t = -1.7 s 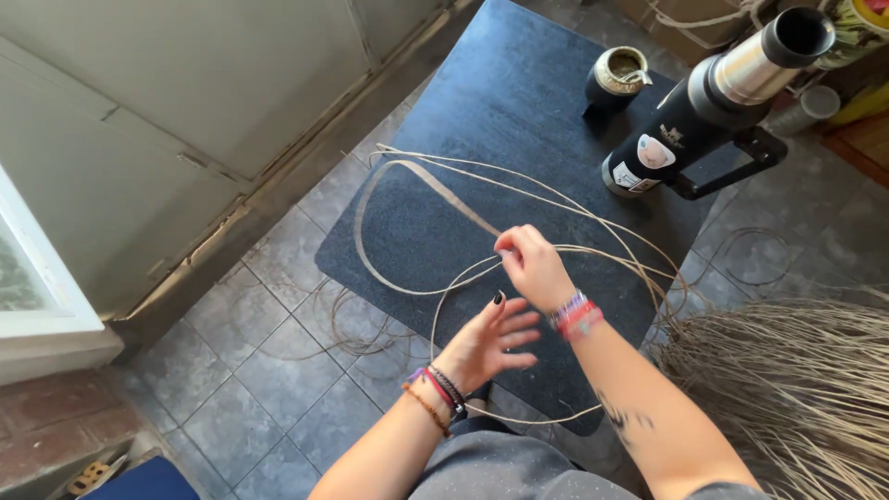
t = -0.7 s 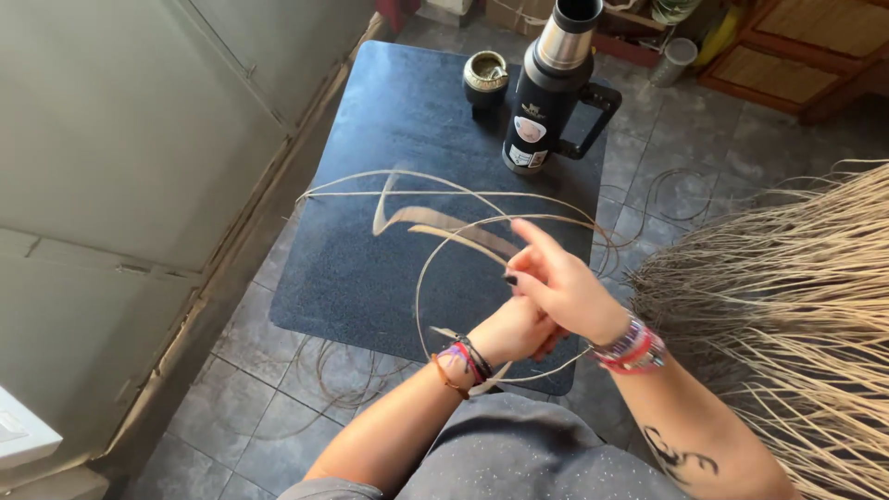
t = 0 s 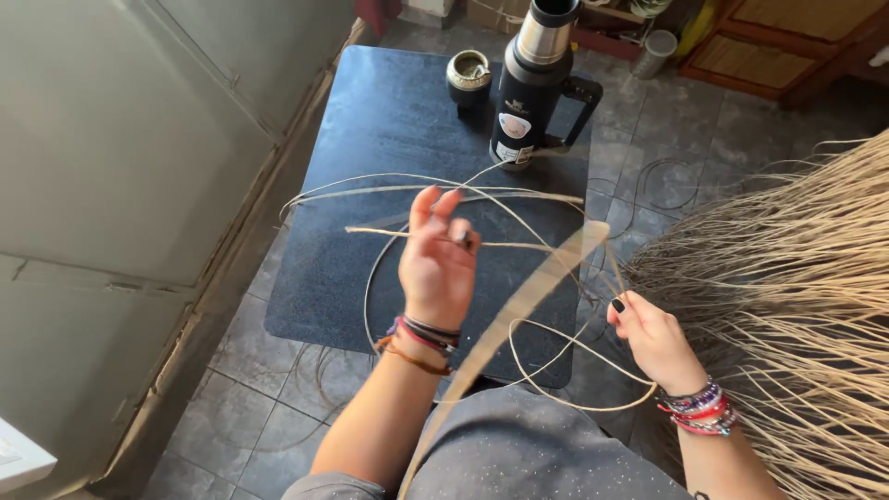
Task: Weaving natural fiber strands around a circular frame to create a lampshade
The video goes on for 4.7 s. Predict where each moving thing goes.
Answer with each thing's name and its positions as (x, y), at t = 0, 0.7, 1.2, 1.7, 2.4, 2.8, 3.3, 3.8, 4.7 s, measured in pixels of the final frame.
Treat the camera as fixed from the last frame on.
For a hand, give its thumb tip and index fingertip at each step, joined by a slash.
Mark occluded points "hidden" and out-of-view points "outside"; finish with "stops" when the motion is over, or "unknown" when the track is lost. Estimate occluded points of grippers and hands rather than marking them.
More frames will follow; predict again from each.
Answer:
tan fiber strand: (611, 278) (465, 295) (579, 293) (688, 363) outside outside outside outside outside
left hand: (442, 224)/(435, 194) (530, 281)/(531, 267) (513, 265)/(527, 270) (650, 300)/(662, 317) outside outside outside outside outside
right hand: (620, 306)/(611, 322) (520, 301)/(522, 264) (620, 306)/(598, 309) (732, 391)/(695, 366) outside outside outside outside outside

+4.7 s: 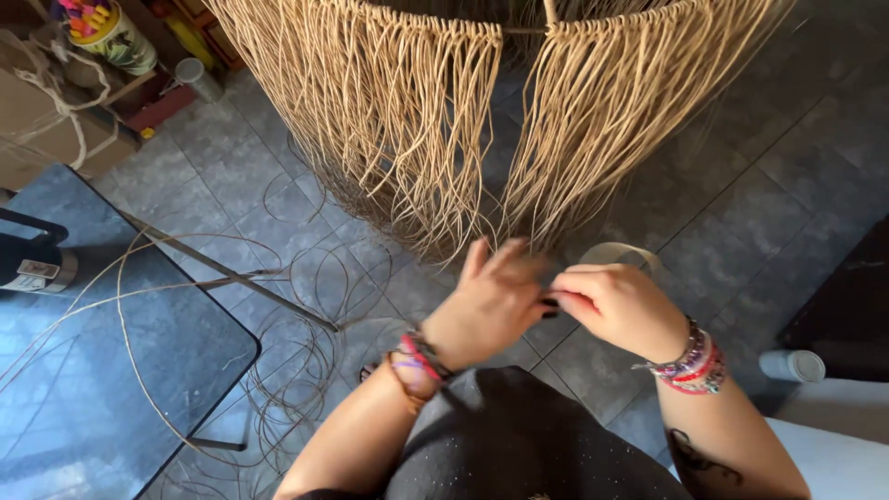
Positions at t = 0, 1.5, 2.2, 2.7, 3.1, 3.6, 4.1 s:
tan fiber strand: (553, 292) (525, 171) (539, 121) (489, 42) (516, 92) (529, 94) (519, 113)
left hand: (545, 303)/(528, 276) (495, 170)/(498, 173) (513, 115)/(520, 109) (520, 125)/(505, 69) (519, 123)/(516, 123) (522, 72)/(527, 70) (482, 45)/(503, 61)
right hand: (565, 296)/(554, 293) (561, 178)/(542, 174) (573, 123)/(555, 121) (512, 30)/(501, 24) (527, 80)/(512, 37) (535, 141)/(537, 135) (545, 131)/(536, 131)

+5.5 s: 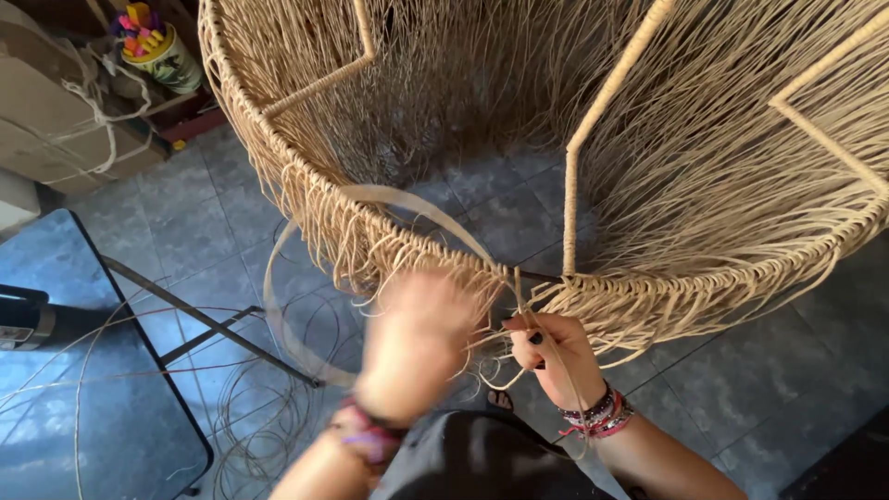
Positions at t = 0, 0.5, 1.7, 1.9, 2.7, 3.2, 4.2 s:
tan fiber strand: (517, 289) (519, 282) (522, 318) (502, 361) (524, 303) (514, 338) (500, 285)
left hand: (441, 320)/(457, 294) (452, 268)/(461, 272) (467, 324)/(491, 293) (539, 346)/(557, 299) (499, 211)/(506, 262) (501, 303)/(529, 319) (471, 361)/(506, 341)
right hand: (535, 330)/(515, 334) (536, 325)/(512, 319) (543, 318)/(520, 323) (553, 320)/(533, 321) (536, 326)/(513, 326) (527, 337)/(526, 360) (545, 288)/(520, 270)

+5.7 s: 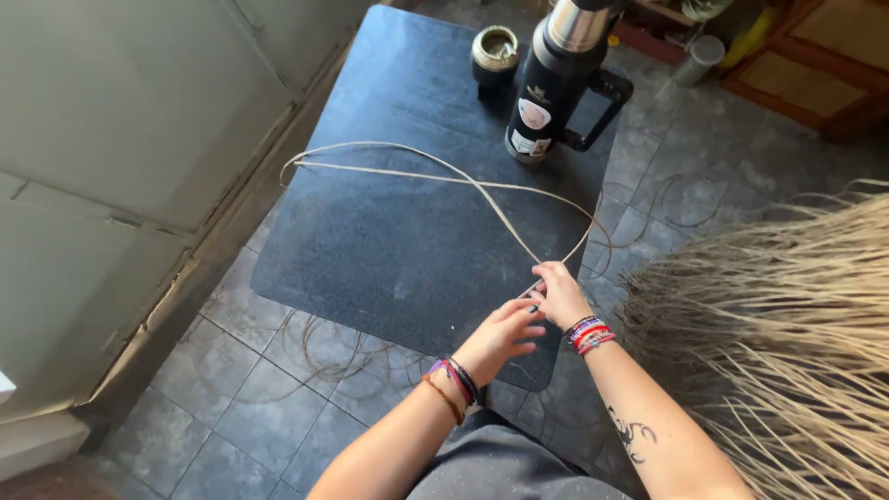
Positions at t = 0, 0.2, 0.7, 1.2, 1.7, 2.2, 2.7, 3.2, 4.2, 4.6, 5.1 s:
tan fiber strand: (465, 176) (455, 210) (505, 278) (564, 304) (570, 330) (607, 344) (627, 335) (726, 392) outside outside outside
left hand: (534, 310)/(540, 305) (532, 306)/(547, 314) (533, 267)/(547, 274) (627, 410)/(635, 387) (594, 321)/(625, 323) (640, 405)/(637, 422) (567, 304)/(580, 318) (650, 371)/(668, 348) outside outside outside
right hand: (535, 294)/(533, 272) (544, 296)/(544, 285) (635, 394)/(630, 402) (624, 361)/(600, 368) (662, 395)/(640, 386) (679, 370)/(655, 375) (737, 410)/(706, 400) (747, 439)/(714, 430) outside outside outside

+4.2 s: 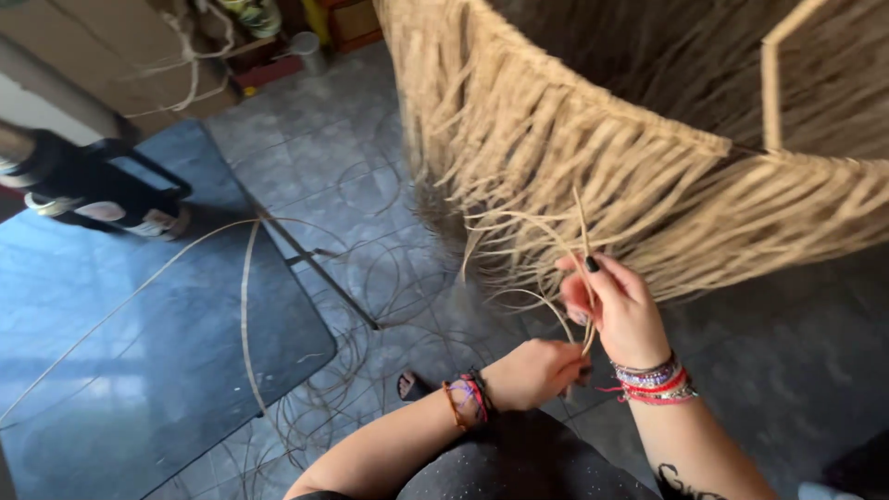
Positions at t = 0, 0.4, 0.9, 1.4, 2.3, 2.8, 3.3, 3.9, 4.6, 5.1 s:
tan fiber strand: (583, 333) (647, 346) (707, 386) (721, 411) (745, 380) (729, 421) (708, 393) (703, 376) (658, 324) (648, 287)
left hand: (579, 363)/(583, 372) (621, 317)/(644, 336) (685, 405)/(696, 391) (717, 365)/(742, 351) (726, 408)/(726, 397) (705, 419)/(709, 391) (683, 395)/(684, 365) (697, 398)/(694, 369) (645, 340)/(643, 322) (610, 277)/(605, 294)
right hand: (589, 267)/(561, 269) (679, 349)/(657, 342) (725, 348)/(692, 345) (710, 377)/(685, 402) (746, 412)/(724, 406) (748, 416)/(736, 422) (740, 401)/(724, 398) (715, 386)/(700, 381) (679, 335)/(651, 322) (697, 313)/(671, 320)

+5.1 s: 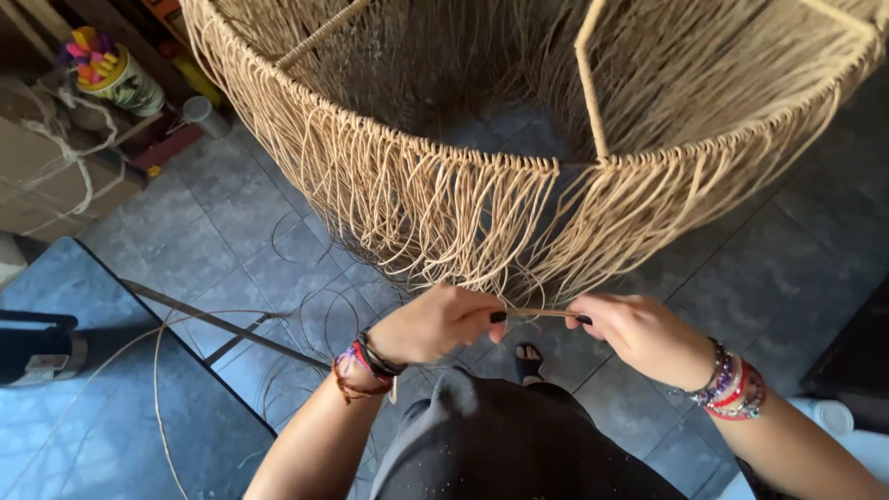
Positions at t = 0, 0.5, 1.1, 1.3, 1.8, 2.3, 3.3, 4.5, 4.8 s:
tan fiber strand: (539, 312) (582, 277) (543, 172) (557, 185) (585, 205) (584, 217) (565, 203) (560, 212) (568, 209)
left hand: (492, 320)/(495, 336) (531, 296)/(541, 256) (564, 218)/(548, 193) (560, 211)/(557, 217) (582, 205)/(586, 199) (562, 217)/(569, 212) (553, 167)/(556, 157) (432, 230)/(442, 219) (440, 228)/(456, 216)
right hand: (596, 321)/(575, 334) (640, 265)/(620, 259) (556, 150)/(551, 158) (574, 181)/(559, 145) (587, 236)/(586, 227) (589, 222)/(569, 238) (574, 234)/(556, 240) (577, 229)/(553, 231) (587, 228)/(565, 226)

